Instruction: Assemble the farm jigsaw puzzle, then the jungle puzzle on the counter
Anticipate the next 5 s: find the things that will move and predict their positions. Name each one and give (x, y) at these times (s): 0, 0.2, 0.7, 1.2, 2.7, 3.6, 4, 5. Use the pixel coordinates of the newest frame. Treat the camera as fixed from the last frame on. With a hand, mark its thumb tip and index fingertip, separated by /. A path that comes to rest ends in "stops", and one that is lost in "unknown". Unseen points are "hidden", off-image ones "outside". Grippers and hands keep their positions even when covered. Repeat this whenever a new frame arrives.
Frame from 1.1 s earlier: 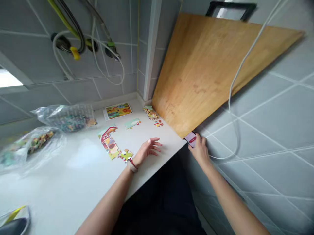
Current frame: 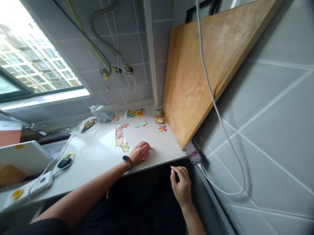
yellow-green tractor puzzle piece: (126, 147) (126, 147) (126, 147) (126, 147) (126, 147) (126, 147) (131, 152) (138, 149)
left hand: (148, 150)/(150, 151) (146, 148)/(149, 148) (145, 147)/(146, 141) (146, 146)/(145, 139) (131, 154)/(128, 143) (131, 154)/(132, 146) (131, 157)/(133, 148) (144, 153)/(145, 145)
right hand: (173, 171)/(170, 167) (163, 155)/(159, 154) (156, 153)/(153, 151) (154, 156)/(154, 154) (138, 146)/(137, 147) (138, 146)/(137, 147) (138, 146)/(137, 147) (140, 143)/(139, 145)

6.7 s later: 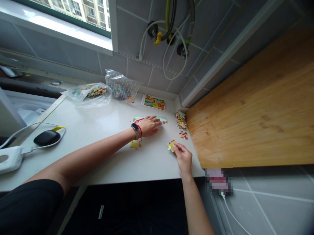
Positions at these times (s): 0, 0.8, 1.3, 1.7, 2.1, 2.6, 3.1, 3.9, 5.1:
yellow-green tractor puzzle piece: (172, 146) (163, 125) stops
left hand: (157, 129)/(161, 124) (158, 122)/(162, 121) (157, 122)/(161, 122) (157, 122)/(161, 122) (158, 122)/(162, 122) (156, 122)/(161, 120) (155, 121)/(159, 118) stops
right hand: (173, 145)/(173, 143) (166, 128)/(166, 123) (163, 130)/(162, 125) (162, 130)/(162, 125) (162, 130)/(162, 125) (163, 130)/(164, 124) (190, 184)/(185, 180) (202, 166)/(194, 163) (175, 132)/(169, 134)

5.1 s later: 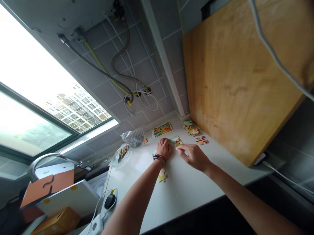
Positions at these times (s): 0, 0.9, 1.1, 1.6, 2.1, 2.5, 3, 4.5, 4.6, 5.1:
left hand: (169, 145)/(171, 141) (165, 150)/(169, 143) (164, 152)/(168, 146) (169, 168)/(168, 155) (170, 167)/(169, 152) (160, 155)/(164, 152) (162, 156)/(165, 153) (159, 157)/(160, 158) stops
right hand: (178, 149)/(176, 153) (170, 139)/(168, 141) (170, 139)/(168, 141) (170, 140)/(169, 143) (169, 141)/(169, 143) (168, 143)/(169, 144) (184, 134)/(186, 126) (189, 135)/(193, 129) stops

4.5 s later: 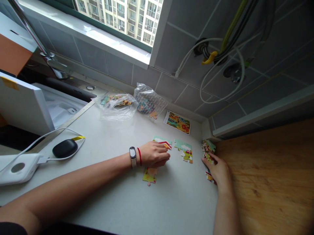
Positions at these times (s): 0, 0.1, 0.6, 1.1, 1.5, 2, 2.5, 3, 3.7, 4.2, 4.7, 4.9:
lime-green puzzle piece with red-brown marks: hidden hidden (208, 157) (209, 159) (209, 160) (188, 157) (169, 160) (169, 159) (169, 160) (171, 162) (171, 164) (169, 166)
brown, white and green puzzle piece: hidden hidden hidden hidden hidden hidden (174, 163) (175, 164) (178, 186) stops
left hand: (168, 158)/(166, 160) (168, 158)/(166, 160) (168, 159)/(164, 160) (168, 159)/(164, 161) (168, 160)/(164, 161) (167, 155)/(165, 157) (165, 151)/(168, 150) (153, 140)/(163, 139) (154, 138)/(162, 137) (157, 144)/(165, 147) (161, 159)/(163, 160) (161, 158)/(165, 160)
right hand: (203, 157)/(208, 154) (203, 157)/(207, 153) (204, 158)/(208, 154) (205, 158)/(208, 155) (205, 159)/(207, 155) (186, 158)/(187, 150) (169, 164)/(170, 153) (169, 167)/(169, 156) (173, 165)/(173, 163) (171, 167)/(172, 160) (169, 166)/(169, 157) (172, 161)/(171, 156)

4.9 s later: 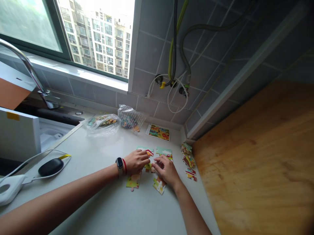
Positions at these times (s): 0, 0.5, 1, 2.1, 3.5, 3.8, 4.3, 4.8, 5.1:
light blue and green pond puzzle piece: hidden hidden hidden (155, 163) (151, 178) (149, 183) stops
sky puzzle piece with red roof edge: hidden (186, 147) (187, 149) (153, 157) (152, 150) (152, 153) (154, 161) (157, 158) (154, 161)
left hand: (144, 165)/(147, 165) (143, 157)/(147, 159) (143, 156)/(145, 159) (147, 163)/(153, 152) (146, 154)/(147, 150) (147, 156)/(149, 151) (149, 163)/(151, 159) (143, 157)/(147, 153) (137, 156)/(141, 154)
right hand: (153, 164)/(152, 161) (184, 148)/(184, 144) (186, 153)/(185, 146) (152, 166)/(153, 155) (150, 171)/(149, 164) (152, 169)/(152, 171) (152, 170)/(152, 157) (157, 163)/(158, 154) (154, 165)/(155, 157)

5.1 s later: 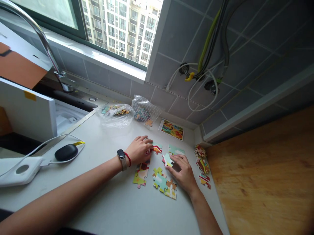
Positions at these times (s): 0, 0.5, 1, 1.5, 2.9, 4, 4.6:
light blue and green pond puzzle piece: (160, 183) (160, 183) (160, 183) (160, 183) (160, 183) (159, 177) (161, 160)
sky puzzle piece with red roof edge: (168, 160) (167, 150) (160, 150) (161, 150) (161, 147) stops
left hand: (149, 152)/(153, 150) (149, 153)/(156, 151) (147, 152)/(154, 150) (155, 159)/(158, 149) (150, 145)/(153, 146) (147, 135)/(152, 138) (146, 133)/(151, 139)
right hand: (167, 165)/(168, 156) (167, 155)/(166, 146) (164, 155)/(161, 149) (165, 153)/(162, 150) (175, 155)/(174, 150) (160, 185)/(159, 175) (160, 167)/(161, 157)

